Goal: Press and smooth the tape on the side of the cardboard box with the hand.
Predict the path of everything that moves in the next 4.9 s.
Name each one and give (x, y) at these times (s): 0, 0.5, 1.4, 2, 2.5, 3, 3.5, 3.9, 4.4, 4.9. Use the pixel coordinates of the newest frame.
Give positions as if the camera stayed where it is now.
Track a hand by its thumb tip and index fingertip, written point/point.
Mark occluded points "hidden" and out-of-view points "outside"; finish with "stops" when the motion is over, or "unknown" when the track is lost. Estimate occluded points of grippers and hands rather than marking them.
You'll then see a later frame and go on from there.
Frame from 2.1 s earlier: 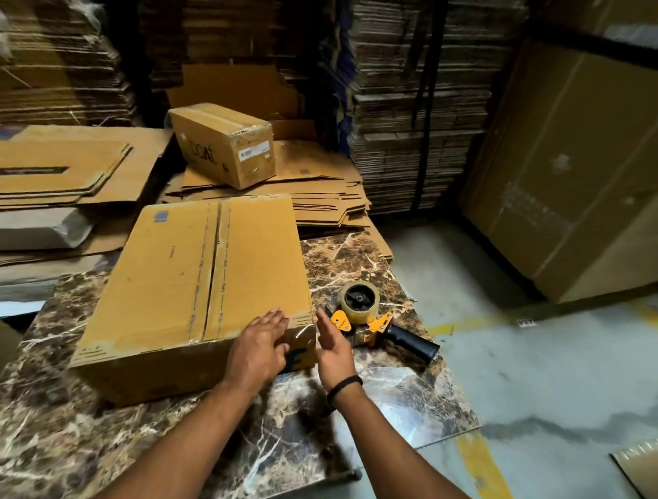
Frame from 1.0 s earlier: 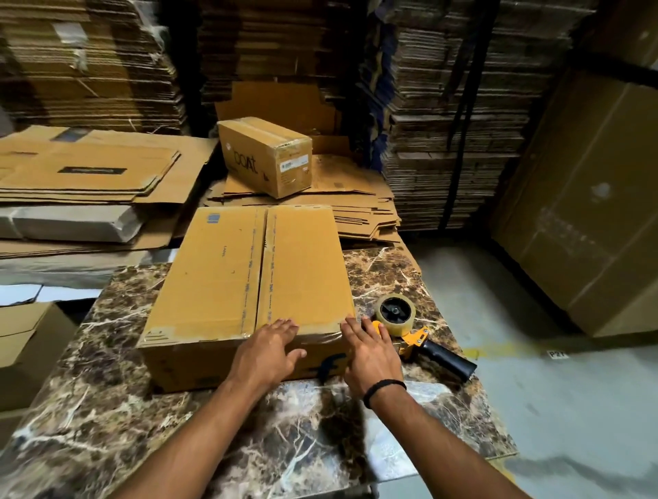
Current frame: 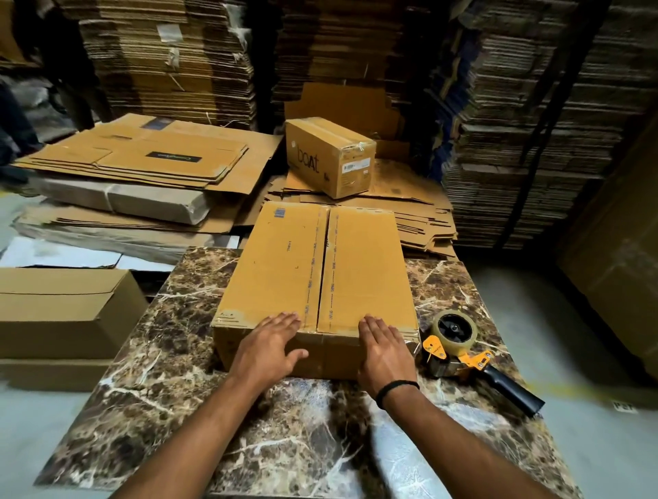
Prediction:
left hand: (310, 345)/(300, 306) (288, 343)/(272, 308) (194, 323)/(216, 312) (253, 340)/(220, 334) (221, 319)/(215, 332) (227, 327)/(219, 312) (236, 328)/(220, 315) (262, 326)/(250, 307) (282, 333)/(282, 317) (296, 333)/(280, 323)
right hand: (360, 353)/(363, 310) (306, 361)/(304, 309) (275, 355)/(277, 305) (275, 352)/(277, 305) (276, 353)/(278, 305) (240, 320)/(278, 310) (249, 326)/(281, 312) (279, 325)/(303, 320) (294, 338)/(303, 330) (305, 342)/(326, 326)

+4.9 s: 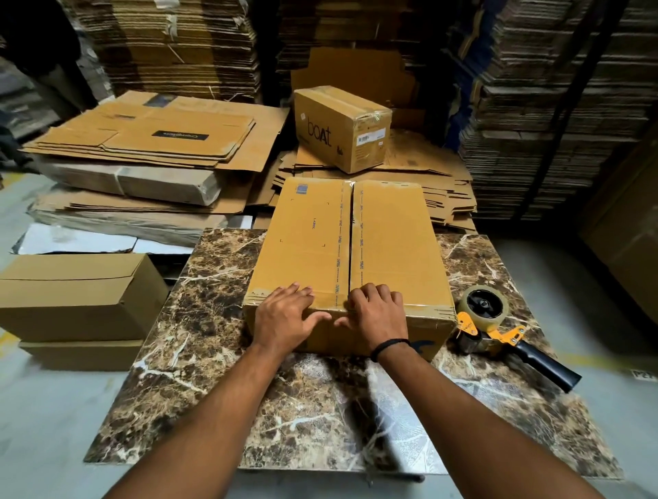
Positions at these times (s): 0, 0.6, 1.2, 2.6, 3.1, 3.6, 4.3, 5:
large Flipkart cardboard box: (351, 265) (351, 265) (351, 265) (351, 265) (351, 265) (347, 268) (327, 283) (312, 295)
left hand: (327, 313)/(309, 303) (345, 322)/(339, 301) (373, 317)/(353, 305) (376, 315)/(353, 307) (374, 316)/(353, 308) (369, 319)/(354, 306) (283, 331)/(280, 307) (235, 324)/(251, 308)
right hand: (335, 323)/(356, 306) (365, 317)/(382, 307) (414, 319)/(450, 294) (445, 322)/(444, 311) (440, 325)/(446, 311) (436, 330)/(445, 306) (349, 391)/(357, 378) (332, 354)/(331, 327)

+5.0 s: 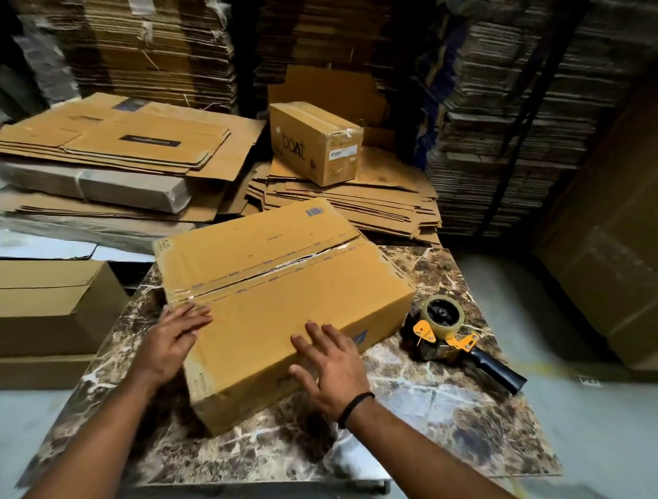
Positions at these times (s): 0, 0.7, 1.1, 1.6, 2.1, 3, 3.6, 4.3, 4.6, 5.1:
large Flipkart cardboard box: (278, 303) (276, 303) (271, 300) (267, 301) (272, 303) (281, 304) (300, 292) stops
left hand: (196, 332)/(213, 316) (198, 317)/(199, 293) (245, 324)/(231, 292) (219, 332)/(217, 304) (279, 343)/(279, 331) (259, 354)/(259, 328) (280, 329)/(270, 307) (300, 358)/(298, 339) (304, 362)/(297, 343) (368, 352)/(354, 306)
right hand: (292, 361)/(294, 334) (393, 306)/(396, 303) (369, 304)/(384, 281) (348, 334)/(367, 312) (346, 316)/(368, 293) (372, 296)/(389, 278) (344, 322)/(348, 305) (310, 355)/(306, 338) (313, 363)/(306, 336) (435, 330)/(427, 308)

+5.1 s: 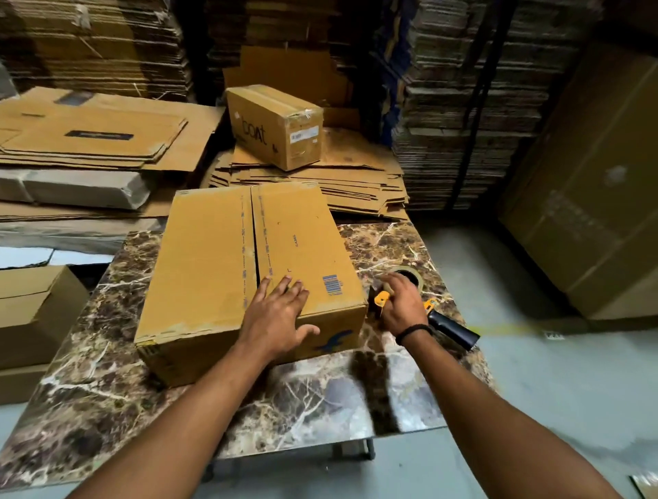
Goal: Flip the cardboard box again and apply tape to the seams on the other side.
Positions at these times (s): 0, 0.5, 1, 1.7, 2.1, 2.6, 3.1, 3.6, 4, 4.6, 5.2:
orange and black tape dispenser: (415, 303) (407, 305) (409, 312) (341, 248) (204, 274) (131, 316) (133, 317) (134, 311) (133, 312) (238, 300) (238, 294)
left hand: (322, 324)/(308, 282) (325, 320)/(312, 279) (326, 320)/(313, 279) (277, 289)/(276, 272) (148, 329)/(149, 307) (118, 380)/(116, 356) (164, 387)/(148, 371) (157, 350)/(148, 357) (145, 360)/(145, 363) (162, 351)/(147, 345) (157, 375)/(125, 338)
right hand: (389, 298)/(381, 278) (431, 329)/(436, 323) (413, 343)/(421, 348) (341, 288)/(350, 285) (229, 316)/(242, 307) (181, 333)/(188, 317) (186, 331)/(187, 321) (186, 331)/(187, 321) (188, 330)/(191, 320) (278, 317)/(280, 308) (275, 316)/(281, 307)

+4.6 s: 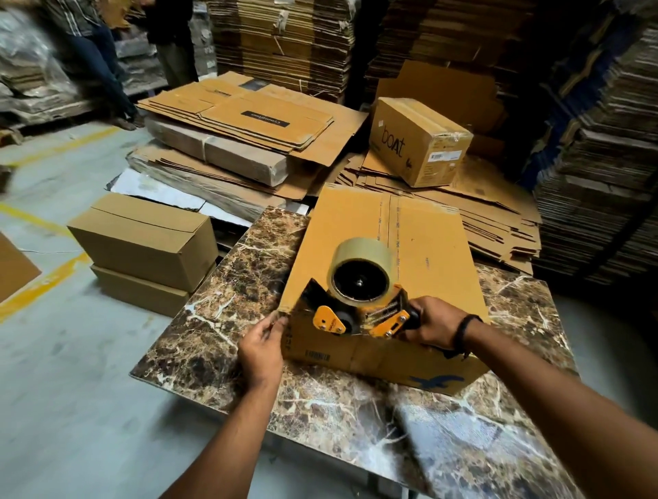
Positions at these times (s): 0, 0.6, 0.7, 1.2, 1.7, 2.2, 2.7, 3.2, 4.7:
orange and black tape dispenser: (363, 303) (365, 298) (364, 300) (363, 303) (423, 322) (449, 329) (473, 336) (518, 346) (573, 387)
left hand: (288, 325)/(277, 314) (278, 343)/(265, 302) (281, 348)/(260, 310) (286, 332)/(288, 306) (305, 336)/(307, 306) (312, 335)/(326, 314) (349, 354)/(376, 327) (392, 362)/(402, 334) (447, 366)/(467, 352)
right hand: (401, 337)/(407, 329) (398, 335)/(408, 328) (399, 335)/(409, 328) (400, 335)/(413, 328) (462, 353)/(468, 343) (492, 359)/(498, 348) (503, 371)/(505, 360) (545, 383)/(547, 377) (586, 434)/(582, 421)

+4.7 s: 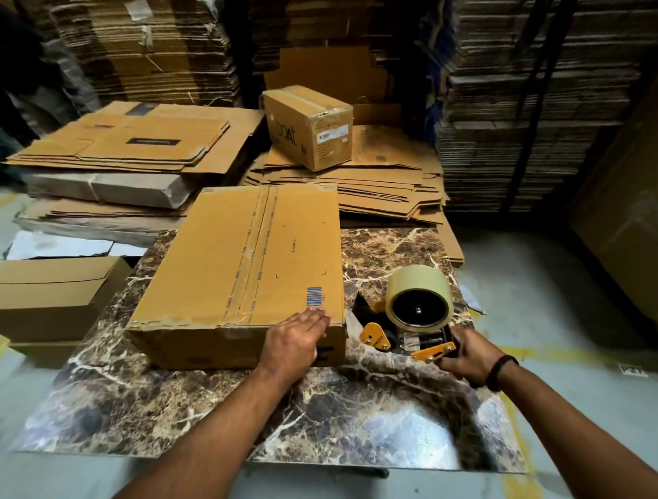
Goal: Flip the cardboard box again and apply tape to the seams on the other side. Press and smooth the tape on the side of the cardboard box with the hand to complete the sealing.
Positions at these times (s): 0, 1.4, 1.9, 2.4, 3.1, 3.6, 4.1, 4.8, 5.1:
orange and black tape dispenser: (415, 325) (388, 332) (406, 333) (422, 328) stops
left hand: (313, 340)/(326, 322) (312, 337)/(328, 319) (318, 342)/(326, 322) (319, 346)/(325, 321) (333, 345)/(339, 303) (334, 339)/(338, 310) (315, 345)/(340, 311) (316, 342)/(329, 307) (310, 336)/(324, 318)
right hand: (441, 363)/(432, 353) (430, 358)/(433, 351) (436, 378)/(439, 371) (430, 364)/(440, 369) (322, 369)/(345, 316) unknown

